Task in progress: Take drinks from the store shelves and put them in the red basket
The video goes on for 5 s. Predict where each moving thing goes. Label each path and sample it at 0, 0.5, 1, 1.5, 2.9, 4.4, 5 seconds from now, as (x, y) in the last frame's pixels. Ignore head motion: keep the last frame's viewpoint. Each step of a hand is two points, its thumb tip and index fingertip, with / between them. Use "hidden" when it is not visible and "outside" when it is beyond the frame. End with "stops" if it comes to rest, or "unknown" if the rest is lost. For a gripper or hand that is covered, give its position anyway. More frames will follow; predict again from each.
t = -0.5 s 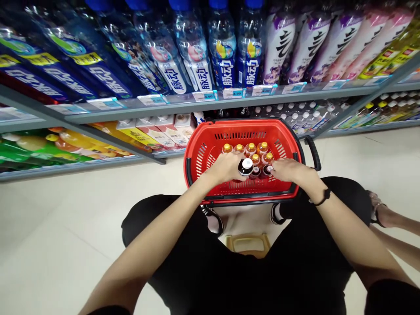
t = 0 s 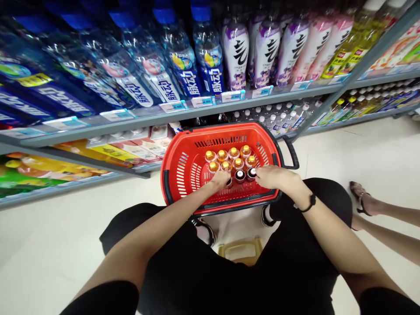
yellow and black coconut drink can: hidden hidden hidden hidden (230, 140) (234, 150) (238, 147)
left hand: (227, 184)/(229, 176) (230, 176)/(236, 173) (233, 185)/(231, 177) (217, 188)/(215, 179) (229, 165)/(217, 156) (225, 166)/(221, 161) (232, 165)/(219, 173)
right hand: (257, 178)/(258, 179) (256, 179)/(256, 179) (237, 160)/(234, 162) unknown

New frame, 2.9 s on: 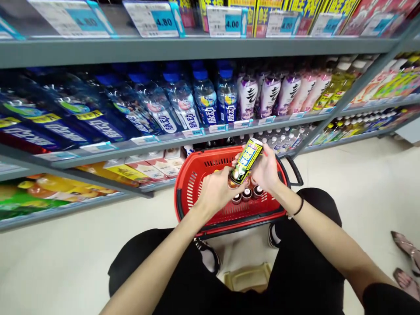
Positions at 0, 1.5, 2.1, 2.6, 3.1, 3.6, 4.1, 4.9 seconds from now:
yellow and black coconut drink can: (246, 161) (255, 170) (254, 167) (246, 179) (247, 176) (245, 177) (251, 180) (253, 182)
left hand: (244, 183)/(232, 175) (239, 184)/(235, 179) (252, 183)/(240, 189) (243, 171)/(231, 191) (242, 182)/(246, 200) (250, 182)/(236, 171) (251, 189)/(253, 169) (252, 190)/(254, 173)
right hand: (261, 143)/(243, 147) (260, 170)/(247, 165) (260, 142)/(246, 152) (240, 170)/(233, 180) (241, 157)/(246, 175) (249, 160)/(245, 165) (251, 162)/(245, 169) unknown

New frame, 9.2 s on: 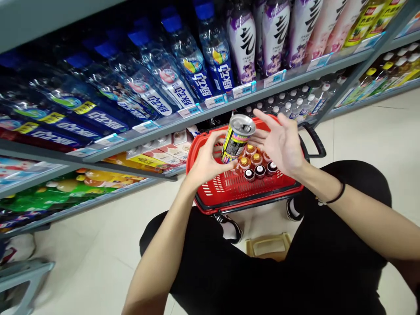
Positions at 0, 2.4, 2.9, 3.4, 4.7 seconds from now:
yellow and black coconut drink can: (237, 139) hidden (267, 181) stops
yellow and black coconut drink can: hidden hidden outside outside (217, 143)

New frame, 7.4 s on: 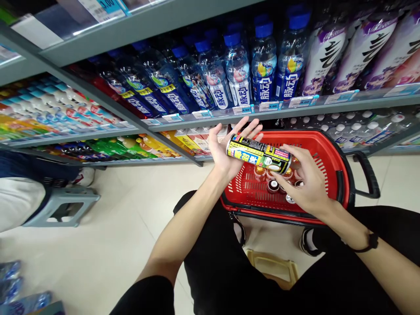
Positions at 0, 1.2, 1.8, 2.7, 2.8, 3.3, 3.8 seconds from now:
yellow and black coconut drink can: (259, 155) (270, 150) (272, 159) (261, 161) (265, 158) (292, 182) (265, 160)
left hand: (222, 122)/(247, 117) (248, 123)/(252, 111) (236, 118)/(264, 120) (228, 113)/(265, 122) (233, 116)/(269, 124) (276, 159)/(308, 180) (254, 122)/(262, 135)
right hand: (274, 174)/(281, 146) (279, 162)/(270, 179) (293, 164)/(268, 211) (267, 180)/(275, 167) (274, 173)/(281, 160) (265, 179)/(263, 170) (268, 178)/(269, 200)

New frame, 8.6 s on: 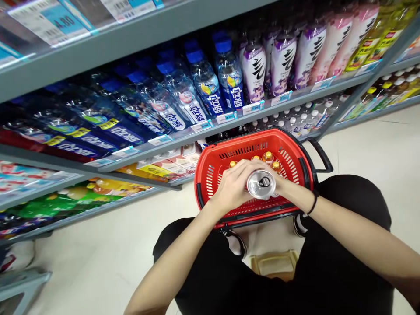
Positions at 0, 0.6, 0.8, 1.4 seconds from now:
yellow and black coconut drink can: (261, 184) (234, 163) (234, 164) (238, 163)
left hand: (262, 187)/(267, 169) (227, 142)/(234, 154) (229, 142)/(239, 156) (224, 144)/(236, 143)

